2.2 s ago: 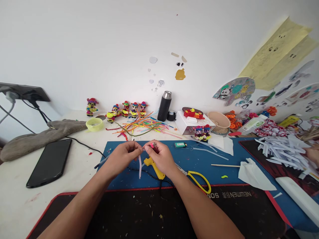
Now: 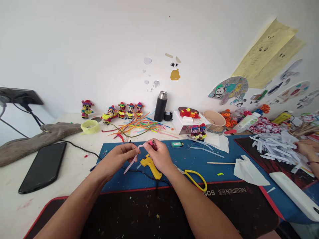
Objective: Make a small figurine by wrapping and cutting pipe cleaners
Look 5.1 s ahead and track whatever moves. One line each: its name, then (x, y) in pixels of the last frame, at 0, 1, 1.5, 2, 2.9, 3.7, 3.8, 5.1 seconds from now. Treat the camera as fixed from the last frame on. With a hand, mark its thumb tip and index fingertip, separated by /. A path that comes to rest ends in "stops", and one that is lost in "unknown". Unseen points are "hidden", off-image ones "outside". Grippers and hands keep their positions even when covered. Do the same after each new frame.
pale pink strip: (132, 163) (126, 157) (126, 158) (126, 156) (128, 159) (130, 163) (128, 160) (125, 165)
pink lighter: (153, 143) (172, 146) (174, 152) stops
red and yellow scissors: (192, 179) (192, 179) (192, 179) (185, 178) (190, 172) (150, 186) (155, 182) (152, 180)
small unfinished figurine: (139, 148) (131, 151) (130, 152) (130, 152) (132, 150) (135, 151) (133, 149) (136, 153)
left hand: (143, 149)/(137, 158) (135, 141)/(132, 147) (135, 143)/(131, 150) (133, 142)/(132, 148) (135, 144)/(135, 149) (137, 147)/(138, 151) (135, 143)/(135, 149) (140, 151)/(139, 157)
right hand: (144, 143)/(146, 148) (168, 148)/(170, 151) (176, 156)/(178, 154) (193, 187)/(185, 174) (186, 172)/(189, 168) (144, 175)/(138, 174) (150, 172)/(142, 172) (138, 171)/(144, 173)

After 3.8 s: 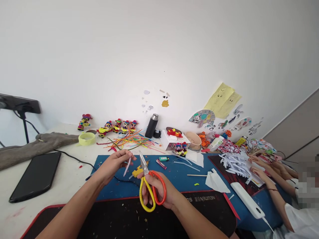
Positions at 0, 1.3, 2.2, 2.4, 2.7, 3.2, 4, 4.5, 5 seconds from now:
pale pink strip: (127, 167) (125, 170) (125, 173) (125, 173) (124, 173) hidden hidden hidden hidden
red and yellow scissors: (149, 181) (147, 179) (148, 181) (148, 181) (148, 181) (144, 180) (135, 184) stops
small unfinished figurine: (132, 158) (134, 161) (134, 165) (134, 165) (134, 166) hidden hidden hidden hidden
left hand: (135, 153)/(133, 158) (138, 159)/(135, 165) (139, 163)/(135, 168) (139, 163)/(136, 168) (138, 164)/(135, 169) (136, 165)/(132, 170) (126, 168)/(121, 172) (127, 168)/(124, 171) (128, 167)/(125, 171)
right hand: (145, 174)/(136, 178) (137, 173)/(138, 179) (137, 176)/(140, 182) (137, 177)/(140, 182) (136, 179)/(140, 182) (133, 182)/(138, 182) (124, 183)/(129, 184) (125, 185)/(130, 184) (126, 185)/(131, 184)

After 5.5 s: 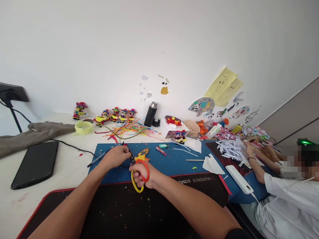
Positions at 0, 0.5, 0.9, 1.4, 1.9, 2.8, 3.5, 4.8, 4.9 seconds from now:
red and yellow scissors: (137, 169) (137, 169) (137, 169) (137, 168) (135, 171) (164, 165) (165, 168) (164, 175) (164, 175)
left hand: (129, 154)/(126, 157) (129, 153)/(126, 157) (129, 153)/(126, 157) (130, 153)/(127, 157) (127, 146)/(124, 150) (130, 144)/(128, 148) stops
right hand: (126, 169)/(132, 169) (127, 170)/(132, 169) (126, 169)/(132, 169) (126, 170)/(132, 169) (123, 168)/(128, 170) (166, 168)/(163, 162) (165, 170)/(165, 165) (143, 149)/(145, 149) (139, 149)/(141, 148)

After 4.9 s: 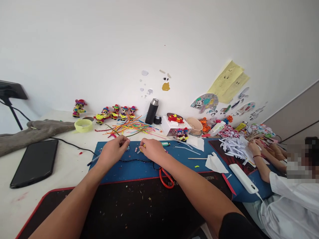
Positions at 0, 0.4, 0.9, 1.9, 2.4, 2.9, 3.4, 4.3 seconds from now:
left hand: (129, 140)/(127, 144) (129, 140)/(128, 144) (129, 142)/(127, 145) (79, 152)/(69, 148) (61, 151)/(42, 155) (62, 152)/(41, 157) (24, 164)/(22, 175) (1, 161)/outside
right hand: (140, 147)/(141, 146) (134, 150)/(137, 148) (132, 151)/(135, 149) (134, 178)/(135, 178) (134, 180)/(135, 180) (134, 180)/(135, 182) (134, 181)/(136, 183) (133, 179)/(137, 183)

